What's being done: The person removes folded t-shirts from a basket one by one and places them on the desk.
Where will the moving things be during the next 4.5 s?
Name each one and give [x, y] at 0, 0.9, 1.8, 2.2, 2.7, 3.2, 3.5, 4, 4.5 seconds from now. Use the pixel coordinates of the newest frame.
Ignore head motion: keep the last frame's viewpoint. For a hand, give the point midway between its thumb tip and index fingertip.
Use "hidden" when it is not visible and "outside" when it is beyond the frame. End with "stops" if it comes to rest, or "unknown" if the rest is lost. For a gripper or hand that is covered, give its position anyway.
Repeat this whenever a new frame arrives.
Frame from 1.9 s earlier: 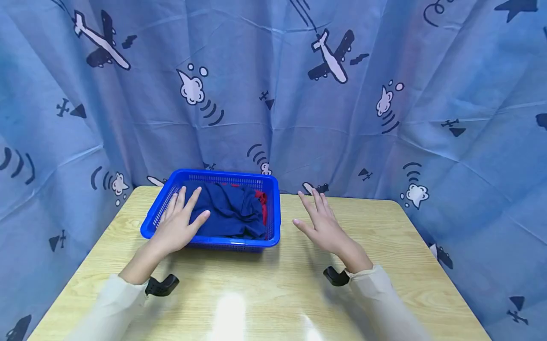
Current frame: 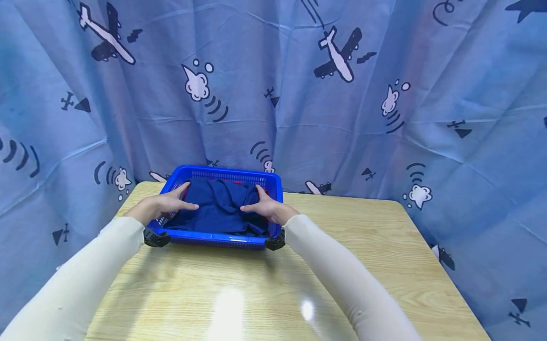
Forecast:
navy blue folded t-shirt: [217, 207] [218, 209] [216, 210] [216, 204] [225, 195] [239, 188] [255, 186] [285, 191] [313, 199]
left hand: [203, 193] [213, 203] [212, 205] [211, 195] [215, 184] [227, 177] [241, 175] [269, 179] [297, 186]
right hand: [258, 196] [248, 206] [248, 199] [249, 192] [258, 178] [274, 170] [289, 168] [318, 173] [343, 182]

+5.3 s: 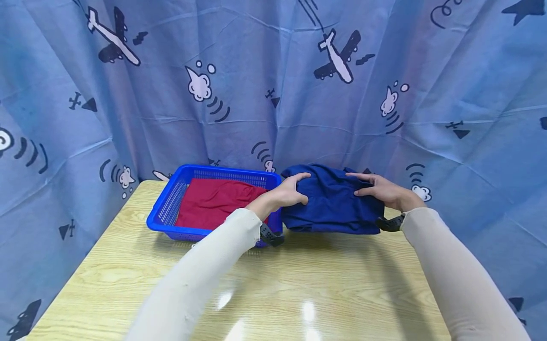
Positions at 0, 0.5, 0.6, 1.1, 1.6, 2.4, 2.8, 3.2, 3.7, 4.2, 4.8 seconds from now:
navy blue folded t-shirt: [330, 199] [333, 205] [333, 206] [326, 209] [324, 210] [325, 217] [321, 215] stops
left hand: [318, 188] [322, 196] [322, 196] [319, 198] [317, 198] [320, 197] [325, 201] [321, 204] [302, 205] [278, 209] [237, 201]
right hand: [357, 185] [358, 191] [357, 192] [351, 197] [349, 197] [354, 193] [345, 191] [335, 197] [323, 195] [307, 200] [284, 203]

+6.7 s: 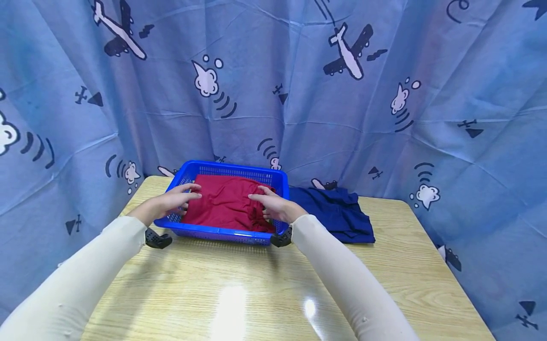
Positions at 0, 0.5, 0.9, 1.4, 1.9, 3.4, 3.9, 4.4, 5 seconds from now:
left hand: [211, 192] [217, 198] [219, 200] [219, 192] [218, 185] [224, 198] [226, 194] [229, 201] [229, 185]
right hand: [263, 191] [257, 196] [254, 202] [257, 194] [262, 186] [261, 197] [260, 198] [260, 199] [267, 185]

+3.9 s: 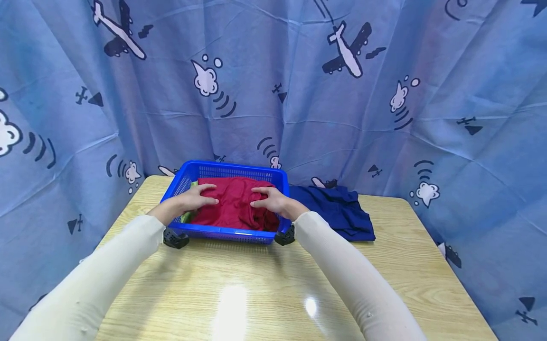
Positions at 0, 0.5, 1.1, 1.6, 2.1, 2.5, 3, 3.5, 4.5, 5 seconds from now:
red folded t-shirt: [235, 203] [235, 202] [235, 195] [240, 187] [255, 182] [275, 186] [302, 194] [331, 203] [378, 234] [394, 245]
left hand: [226, 193] [229, 200] [229, 184] [230, 174] [241, 170] [258, 172] [283, 179] [311, 190] [356, 223] [372, 233]
right hand: [260, 197] [260, 198] [267, 184] [276, 170] [293, 164] [312, 166] [338, 174] [365, 185] [406, 214] [421, 227]

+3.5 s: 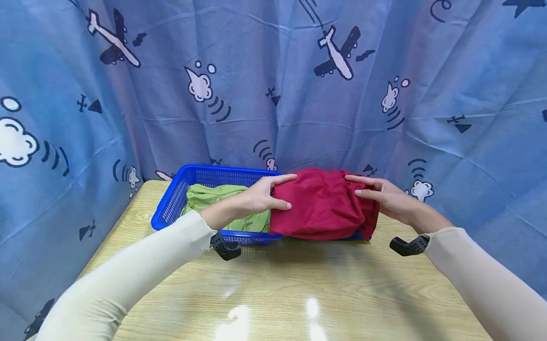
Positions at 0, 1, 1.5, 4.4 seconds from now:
red folded t-shirt: [322, 204] [371, 239] [386, 246] [374, 266]
left hand: [304, 191] [349, 223] [365, 232] [343, 250]
right hand: [356, 185] [397, 213] [413, 224] [417, 235]

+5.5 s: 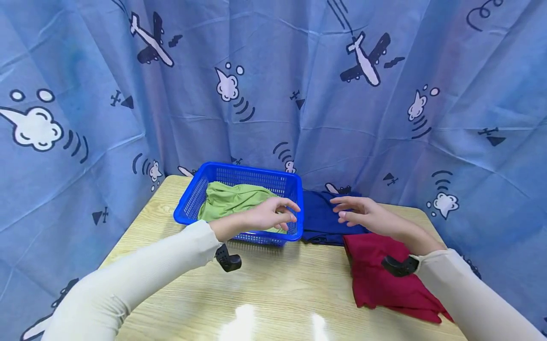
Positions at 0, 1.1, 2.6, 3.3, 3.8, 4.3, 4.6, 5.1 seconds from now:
left hand: [305, 214] [265, 190] [227, 195] [231, 195] [235, 200] [234, 202] [233, 198] [232, 194]
right hand: [343, 207] [294, 190] [278, 203] [280, 202] [273, 204] [269, 209] [270, 204] [274, 203]

